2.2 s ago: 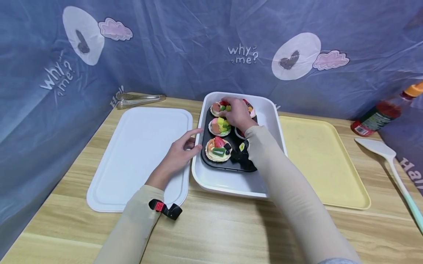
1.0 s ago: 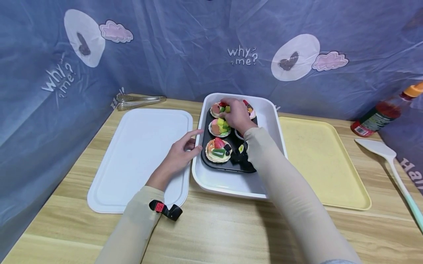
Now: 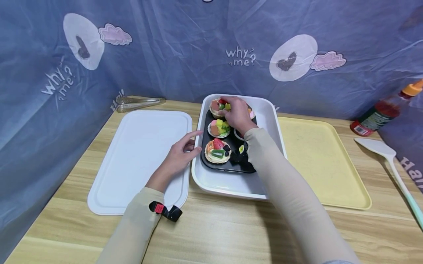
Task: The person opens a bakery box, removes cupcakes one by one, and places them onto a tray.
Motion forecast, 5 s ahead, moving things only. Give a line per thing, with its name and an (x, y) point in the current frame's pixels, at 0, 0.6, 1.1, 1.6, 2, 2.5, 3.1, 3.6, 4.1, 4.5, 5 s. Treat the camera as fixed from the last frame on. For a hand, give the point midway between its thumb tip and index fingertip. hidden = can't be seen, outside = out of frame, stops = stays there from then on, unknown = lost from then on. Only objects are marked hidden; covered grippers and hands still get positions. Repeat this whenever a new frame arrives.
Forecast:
cream-frosted cupcake with mixed fruit: (220, 107) (222, 104) (226, 100) (236, 102) (242, 103) (246, 106) (248, 109) (254, 109) (275, 104) (291, 104) (306, 108)
right hand: (223, 103) (226, 99) (231, 95) (240, 97) (248, 97) (252, 99) (254, 104) (261, 104) (281, 99) (299, 99) (316, 102)

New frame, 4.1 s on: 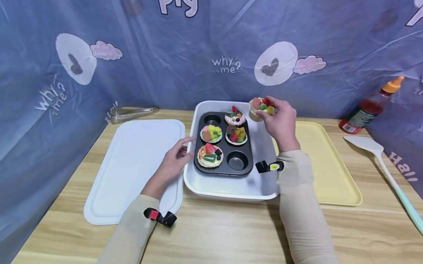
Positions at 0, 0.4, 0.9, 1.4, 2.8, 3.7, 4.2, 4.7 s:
cream-frosted cupcake with mixed fruit: (261, 108) (276, 107) (291, 110) (288, 115) (284, 124) stops
right hand: (267, 103) (284, 102) (300, 103) (296, 110) (290, 120) (289, 120) (293, 117) (299, 109)

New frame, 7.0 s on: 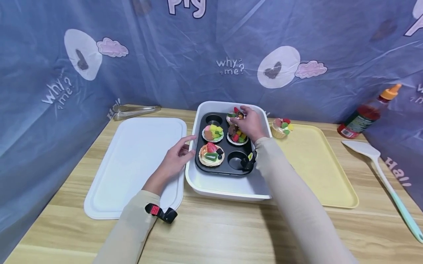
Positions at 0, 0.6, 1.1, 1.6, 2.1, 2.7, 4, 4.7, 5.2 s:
pink-frosted cupcake with strawberry: (236, 118) (236, 118) (236, 118) (236, 118) (235, 118) (235, 118) (238, 114) (245, 112) (253, 117)
right hand: (239, 113) (238, 114) (238, 114) (239, 115) (236, 115) (236, 114) (241, 109) (251, 105) (261, 108)

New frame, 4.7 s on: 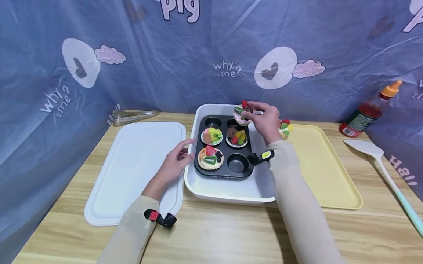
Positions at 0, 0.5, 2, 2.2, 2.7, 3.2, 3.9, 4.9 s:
pink-frosted cupcake with strawberry: (243, 114) (252, 118) (290, 114) (300, 115) (312, 120) (312, 125) (311, 133) (314, 133)
right hand: (249, 106) (260, 110) (300, 106) (310, 107) (323, 112) (324, 117) (321, 125) (329, 124)

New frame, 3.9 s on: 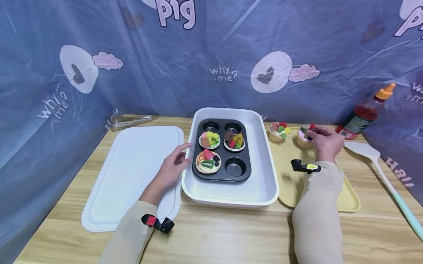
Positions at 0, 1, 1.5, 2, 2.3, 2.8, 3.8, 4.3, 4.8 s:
right hand: (318, 128) (325, 126) (328, 114) (307, 98) (293, 94) (262, 99) (218, 130) (214, 137) (212, 139)

